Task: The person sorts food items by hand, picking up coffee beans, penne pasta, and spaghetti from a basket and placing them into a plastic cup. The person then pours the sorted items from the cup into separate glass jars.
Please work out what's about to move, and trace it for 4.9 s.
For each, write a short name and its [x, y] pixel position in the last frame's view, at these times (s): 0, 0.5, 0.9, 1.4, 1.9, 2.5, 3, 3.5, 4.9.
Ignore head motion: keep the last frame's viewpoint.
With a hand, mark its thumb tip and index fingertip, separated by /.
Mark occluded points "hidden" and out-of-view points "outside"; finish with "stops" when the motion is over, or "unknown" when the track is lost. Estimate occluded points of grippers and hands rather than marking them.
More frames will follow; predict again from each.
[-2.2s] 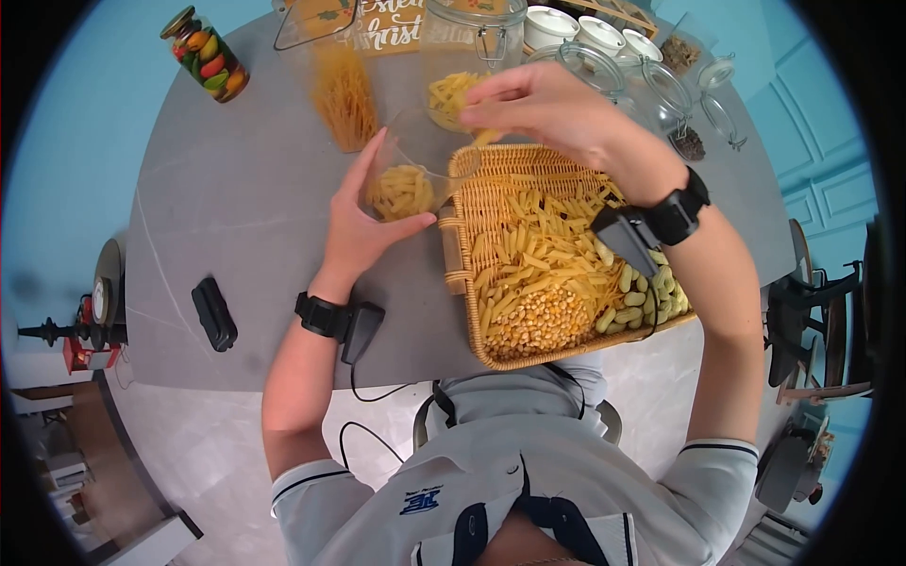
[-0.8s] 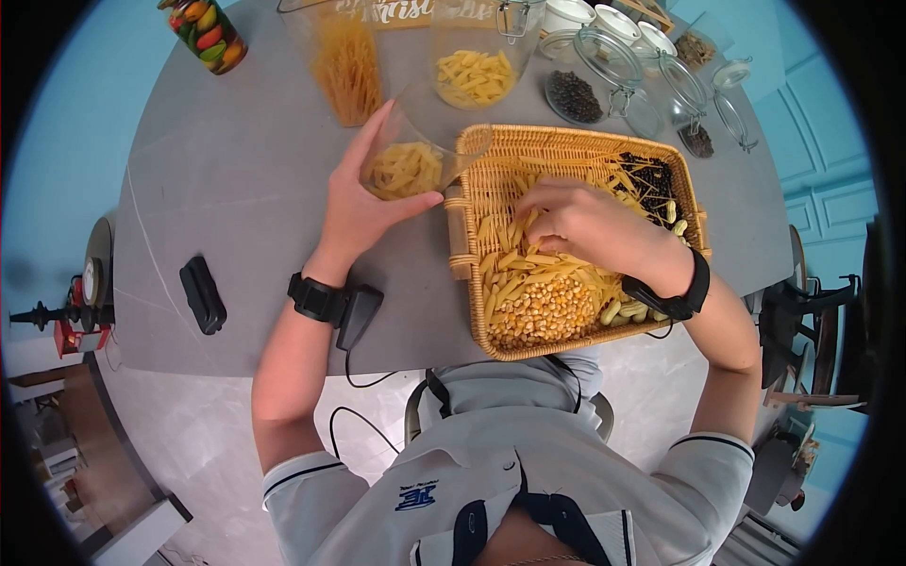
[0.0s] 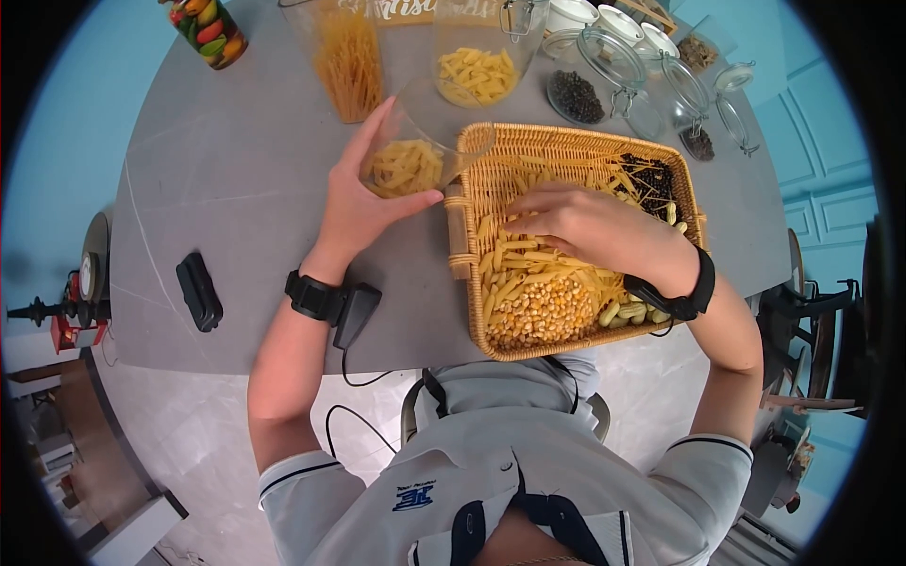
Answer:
pinch of penne pasta: hidden [536, 214] [539, 130] [457, 93] [562, 155] [453, 112] hidden hidden hidden
pinch of penne pasta: hidden hidden hidden hidden hidden hidden hidden [538, 185] [468, 104]
right hand: [551, 237]/[513, 222] [542, 223]/[525, 213] [545, 139]/[530, 129] [456, 93]/[447, 81] [560, 161]/[551, 150] [455, 118]/[439, 95] [537, 174]/[541, 159] [542, 189]/[535, 174] [480, 86]/[465, 82]

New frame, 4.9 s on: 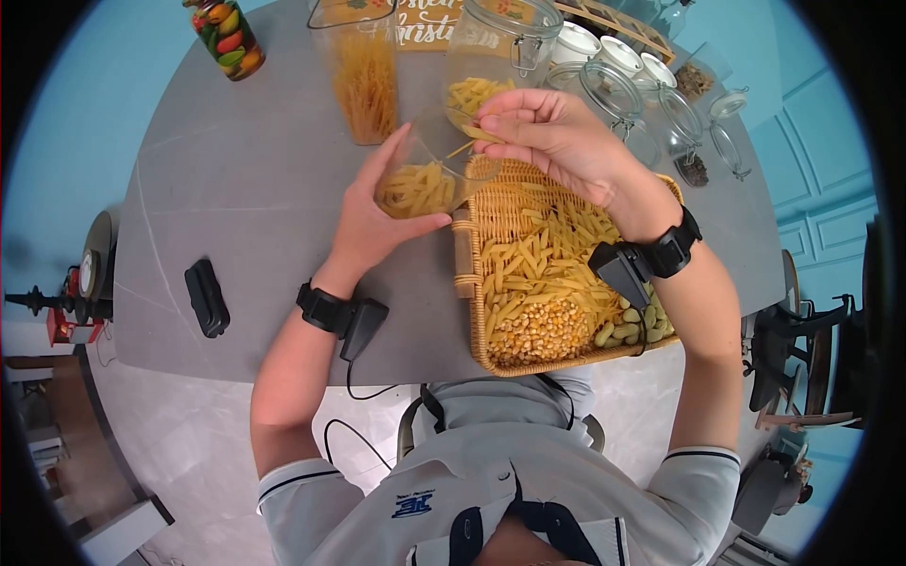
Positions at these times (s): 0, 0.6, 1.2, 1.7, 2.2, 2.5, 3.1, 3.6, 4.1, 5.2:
pinch of penne pasta: [480, 134] [484, 154] [463, 157] hidden hidden hidden hidden hidden hidden hidden
pinch of penne pasta: hidden hidden hidden hidden hidden hidden [548, 168] [532, 151] [508, 126] hidden
right hand: [491, 118]/[477, 114] [484, 135]/[465, 139] [466, 137]/[456, 134] [486, 136]/[476, 124] [563, 209]/[559, 200] [540, 224]/[532, 208] [550, 182]/[542, 174] [549, 180]/[542, 172] [521, 139]/[511, 117] [586, 226]/[584, 212]

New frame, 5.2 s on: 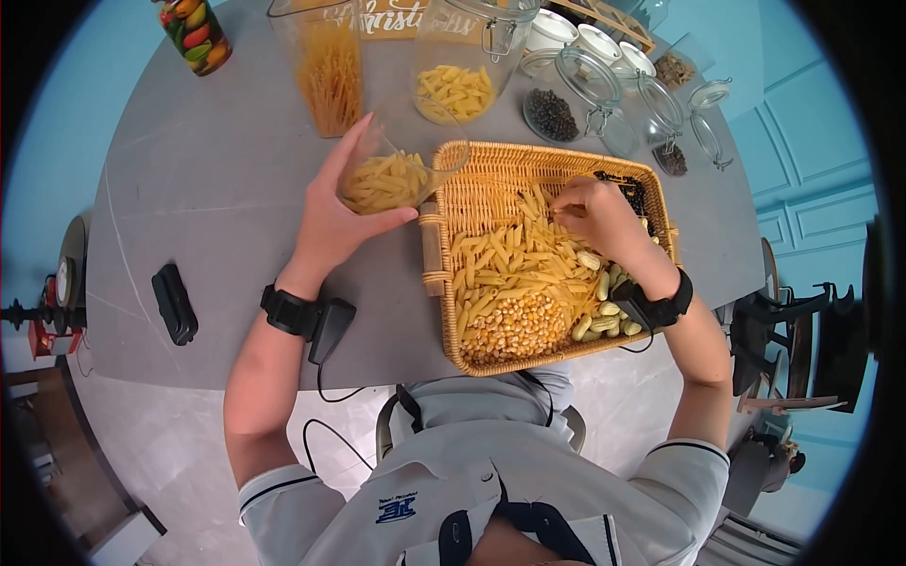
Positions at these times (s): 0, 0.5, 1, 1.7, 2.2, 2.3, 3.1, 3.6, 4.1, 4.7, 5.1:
pinch of penne pasta: hidden [570, 199] [478, 124] hidden hidden hidden hidden hidden hidden hidden hidden
pinch of penne pasta: hidden hidden hidden hidden hidden [567, 221] [477, 120] hidden hidden hidden hidden
right hand: [561, 217]/[559, 203] [570, 195]/[562, 186] [486, 143]/[472, 118] [575, 210]/[570, 187] [570, 222]/[562, 207] [570, 222]/[564, 208] [494, 140]/[487, 116] [541, 216]/[543, 195] [552, 211]/[554, 204] [526, 209]/[532, 193] [526, 213]/[531, 196]

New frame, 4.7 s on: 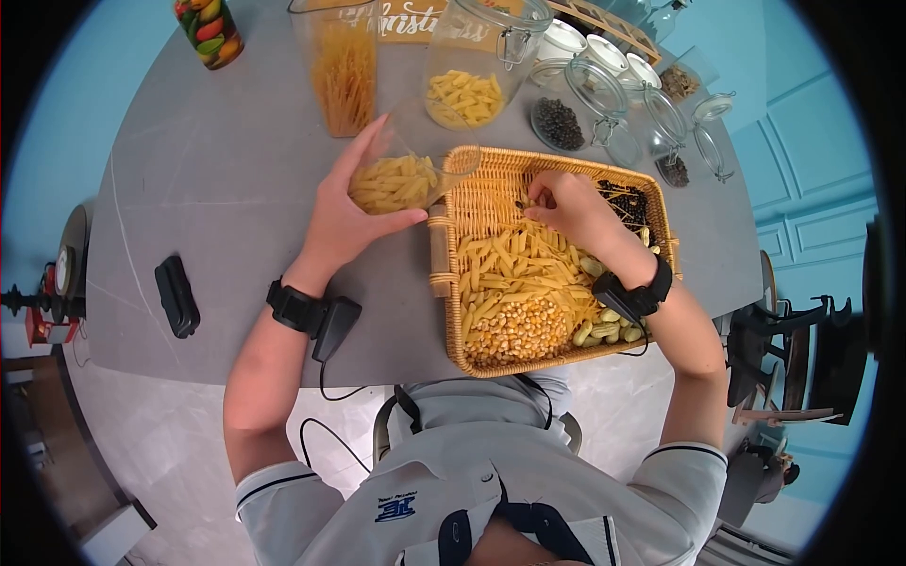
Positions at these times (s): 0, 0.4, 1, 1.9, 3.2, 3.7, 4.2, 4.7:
pinch of penne pasta: [537, 202] [531, 206] [547, 121] hidden hidden hidden hidden hidden
right hand: [532, 215]/[538, 200] [532, 219]/[537, 202] [531, 140]/[530, 135] [523, 198]/[516, 183] [557, 247]/[555, 243] [548, 253]/[547, 234] [538, 271]/[542, 251] [542, 271]/[545, 252]

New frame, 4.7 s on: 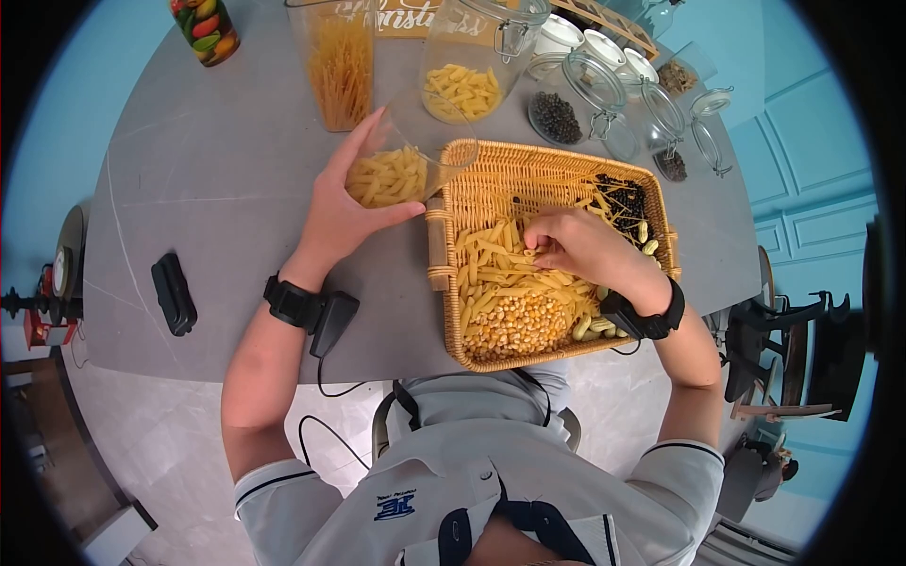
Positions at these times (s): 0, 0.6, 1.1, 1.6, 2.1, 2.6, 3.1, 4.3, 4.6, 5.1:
pinch of penne pasta: [534, 250] [550, 238] [508, 123] hidden hidden hidden hidden hidden hidden hidden
pinch of penne pasta: hidden hidden hidden hidden hidden hidden [502, 259] [514, 152] [449, 114] hidden
right hand: [541, 265]/[543, 245] [557, 248]/[554, 232] [510, 124]/[504, 115] [507, 172]/[500, 161] [514, 265]/[509, 248] [505, 273]/[507, 256] [509, 267]/[505, 254] [515, 143]/[506, 135] [461, 104]/[442, 92] [504, 233]/[487, 217]

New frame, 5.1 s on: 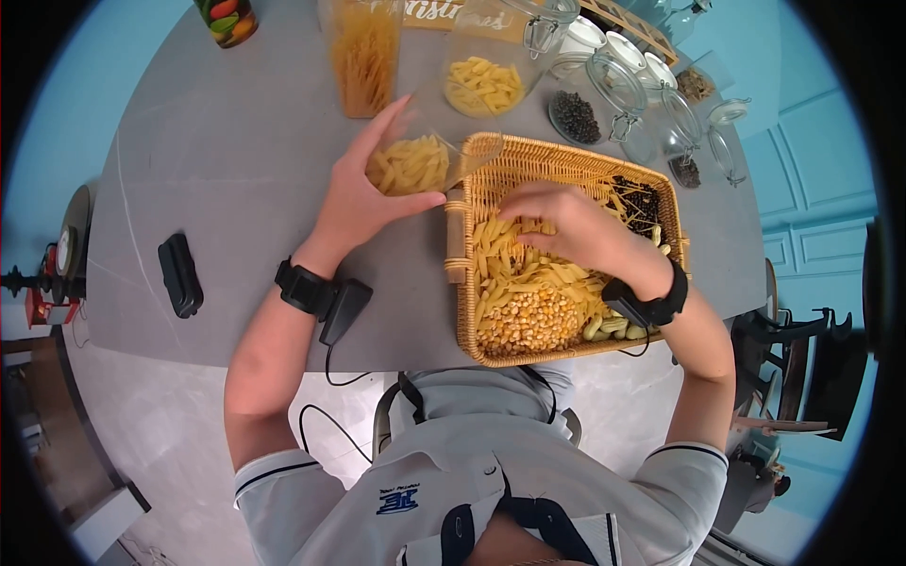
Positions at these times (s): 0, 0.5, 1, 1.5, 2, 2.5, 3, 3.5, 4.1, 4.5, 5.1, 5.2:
pinch of penne pasta: hidden hidden hidden hidden hidden [503, 235] [477, 97] hidden hidden hidden hidden hidden
pinch of penne pasta: hidden hidden hidden hidden hidden hidden hidden hidden hidden [491, 270] [499, 239] [505, 233]
right hand: [522, 228]/[506, 212] [508, 245]/[476, 229] [512, 252]/[486, 235] [516, 250]/[490, 245] [515, 252]/[491, 243] [510, 248]/[497, 228] [473, 117]/[467, 99] [521, 165]/[515, 157] [485, 288]/[492, 263] [488, 284]/[491, 268] [514, 239]/[505, 233] [522, 227]/[512, 219]

